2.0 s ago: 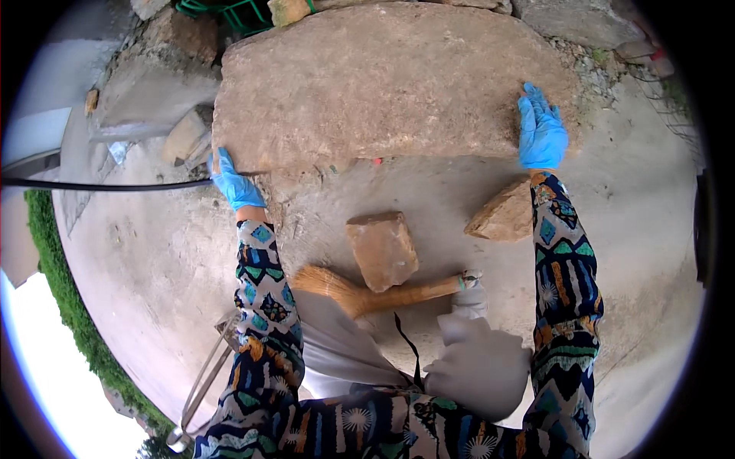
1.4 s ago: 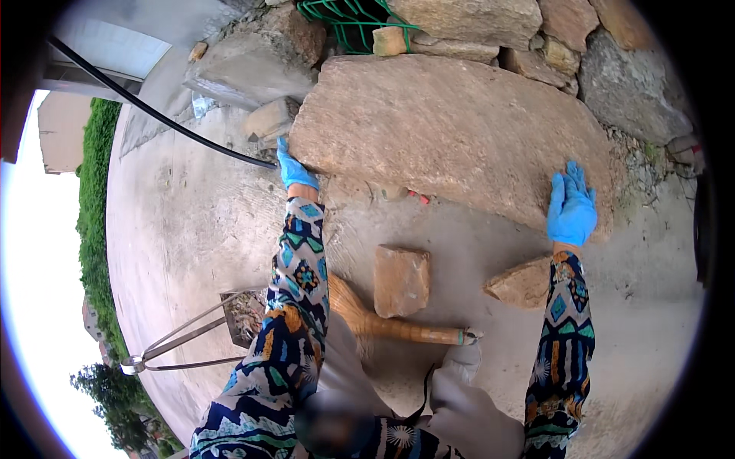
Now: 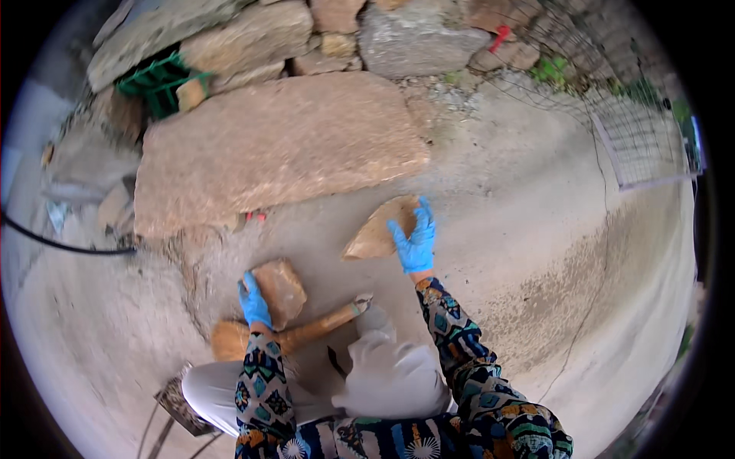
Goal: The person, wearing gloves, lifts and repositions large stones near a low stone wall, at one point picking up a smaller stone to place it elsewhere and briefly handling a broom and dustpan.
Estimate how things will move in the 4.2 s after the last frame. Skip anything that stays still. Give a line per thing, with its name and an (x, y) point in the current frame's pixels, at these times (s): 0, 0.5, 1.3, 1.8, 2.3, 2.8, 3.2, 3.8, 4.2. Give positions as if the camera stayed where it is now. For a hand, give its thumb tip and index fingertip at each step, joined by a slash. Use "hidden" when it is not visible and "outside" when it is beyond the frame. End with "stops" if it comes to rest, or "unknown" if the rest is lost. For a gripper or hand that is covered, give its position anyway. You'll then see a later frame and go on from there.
left hand: (245, 277)/(244, 276) (178, 244)/(159, 242) (159, 195)/(136, 195) (155, 197)/(137, 194) (153, 203)/(135, 197) (160, 199)/(141, 192) stops
right hand: (394, 220)/(415, 201) (405, 213)/(413, 203) (369, 141)/(384, 124) (373, 147)/(379, 130) (251, 89)/(245, 84) (237, 111)/(238, 114) (234, 108)/(246, 109) (239, 108)/(253, 111) (240, 114)/(250, 114)

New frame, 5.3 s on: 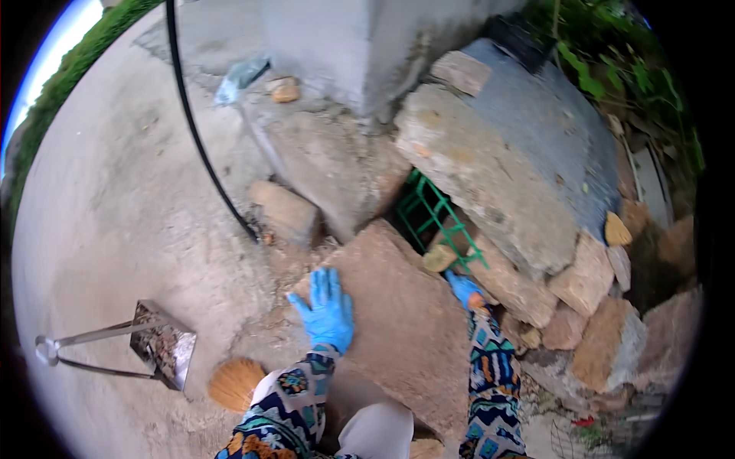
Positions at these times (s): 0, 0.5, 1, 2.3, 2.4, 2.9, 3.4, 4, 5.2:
small flat reddish stone: hidden hidden hidden (494, 392) (494, 397) (495, 385) (497, 359) hidden hidden
left hand: (340, 299)/(327, 274) (341, 299)/(328, 274) (340, 298)/(327, 272) (314, 264)/(303, 240) (305, 255)/(295, 231) (297, 244)/(286, 223) (305, 260)/(294, 236) (301, 259)/(290, 235) (339, 294)/(325, 271)
right hand: (443, 272)/(446, 273) (446, 269)/(447, 271) (454, 278)/(455, 276) (498, 402)/(500, 400) (496, 407)/(498, 405) (494, 394)/(495, 390) (499, 362)/(500, 361) (500, 354)/(502, 349) (447, 385)/(450, 378)

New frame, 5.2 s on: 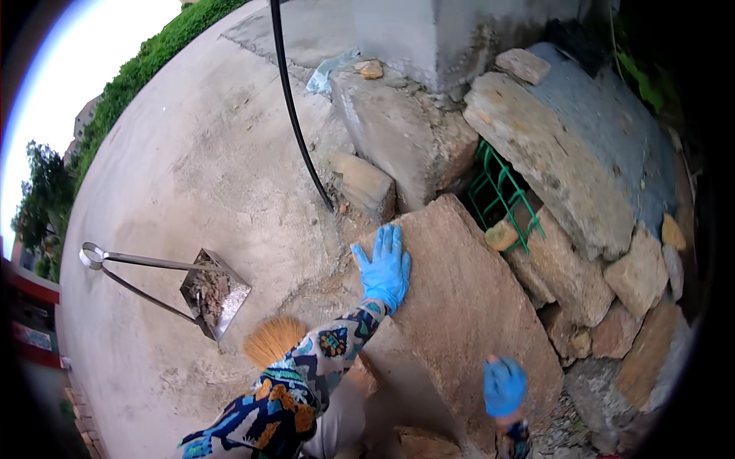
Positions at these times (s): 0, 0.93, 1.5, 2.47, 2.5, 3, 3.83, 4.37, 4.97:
small orange stone: (370, 70) (380, 74) (445, 138) (543, 385) (543, 384) hidden hidden hidden (548, 381)
left hand: (401, 256)/(393, 230) (405, 264)/(397, 237) (407, 260)/(404, 233) (365, 206)/(361, 187) (366, 207)/(362, 188) (364, 208)/(361, 189) (376, 213)/(370, 194) (374, 222)/(370, 202) (374, 224)/(369, 202)
right hand: (488, 368)/(493, 358) (379, 78)/(380, 69) (471, 134)/(461, 133) (538, 385)/(546, 381) (537, 384)/(546, 379) (539, 375)/(544, 361) (538, 382)/(542, 373) (535, 381)/(545, 365) (554, 381)/(548, 380)

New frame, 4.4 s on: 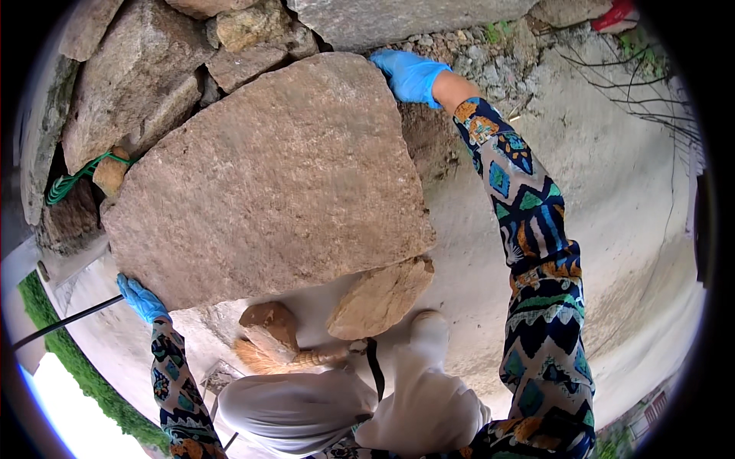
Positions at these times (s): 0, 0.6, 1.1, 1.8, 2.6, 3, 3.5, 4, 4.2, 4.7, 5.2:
long pointed tan stone: (380, 298) (380, 298) (380, 298) (380, 298) (380, 298) (380, 298) (380, 298) (380, 298) (380, 298) (372, 302) (485, 291)
right hand: (384, 89)/(366, 66) (387, 61)/(396, 67) (385, 81)/(370, 64) (386, 71)/(377, 61) (319, 104)/(329, 86) (336, 105)/(343, 87) (342, 97)/(348, 75) (389, 284)/(367, 266) (400, 316)/(368, 295) (401, 311)/(375, 279) (488, 306)/(503, 249)

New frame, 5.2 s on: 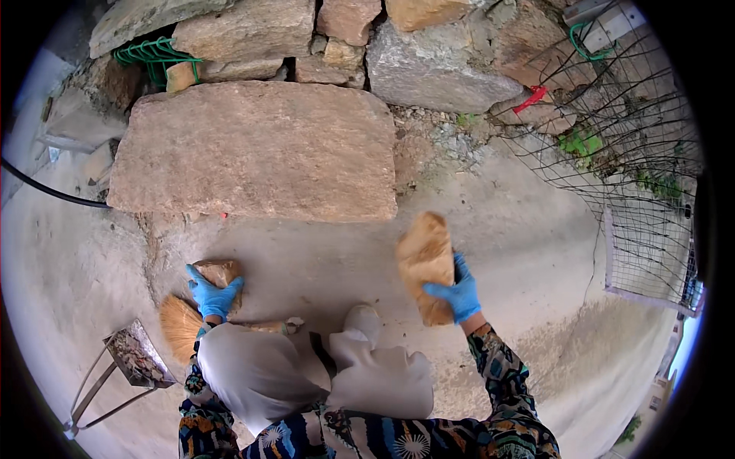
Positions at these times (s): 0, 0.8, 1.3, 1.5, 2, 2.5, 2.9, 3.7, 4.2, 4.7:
blocky brown stone: (218, 282) (217, 274) (206, 281) (204, 287) (188, 308) (187, 291) (258, 216) (125, 290) (93, 253) (110, 190)
long pointed tan stone: (426, 266) (423, 142) stops
left hand: (236, 283)/(186, 265) (247, 277)/(196, 261) (228, 283)/(188, 266) (220, 288)/(193, 268) (176, 313)/(187, 292) (157, 289)/(173, 260) (205, 199)/(239, 176) (119, 303)/(131, 270) (86, 261)/(91, 241) (120, 169)/(112, 201)
right hand: (426, 284)/(440, 252) (445, 146)/(466, 151) (454, 194)/(461, 181) (445, 190)/(454, 174) (398, 206)/(410, 188) (365, 228)/(368, 213) (389, 235)/(387, 217) (215, 170)/(211, 147) (204, 168)/(202, 142) (207, 163)/(196, 139)

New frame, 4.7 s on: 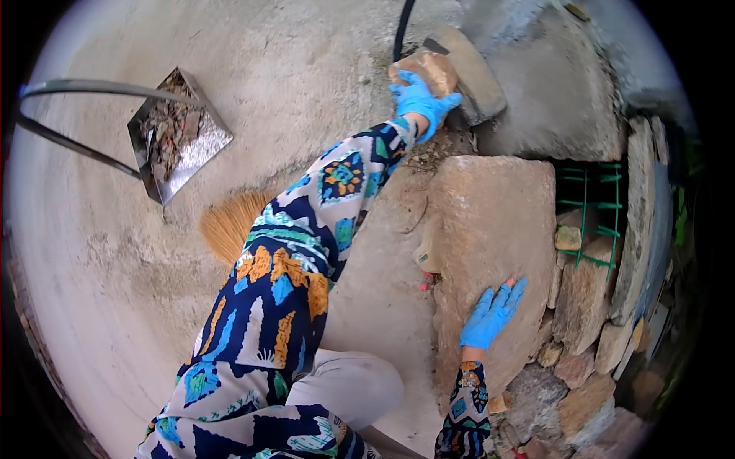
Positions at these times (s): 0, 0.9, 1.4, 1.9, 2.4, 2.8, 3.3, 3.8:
blocky brown stone: (425, 76) (402, 108) (349, 103) (366, 114) (381, 105) (437, 110) (437, 114) (484, 240)
left hand: (460, 102)/(403, 71) (403, 98)/(348, 57) (343, 86)/(322, 97) (347, 86)/(341, 100) (370, 92)/(354, 77) (406, 106)/(467, 82) (420, 112)/(436, 67) (316, 350)/(304, 264)
right hand: (492, 291)/(515, 277) (491, 285)/(516, 273) (485, 286)/(510, 274) (480, 289)/(505, 277) (479, 287)/(505, 275) (477, 289)/(503, 277) (486, 290)/(510, 280) (349, 361)/(353, 339)

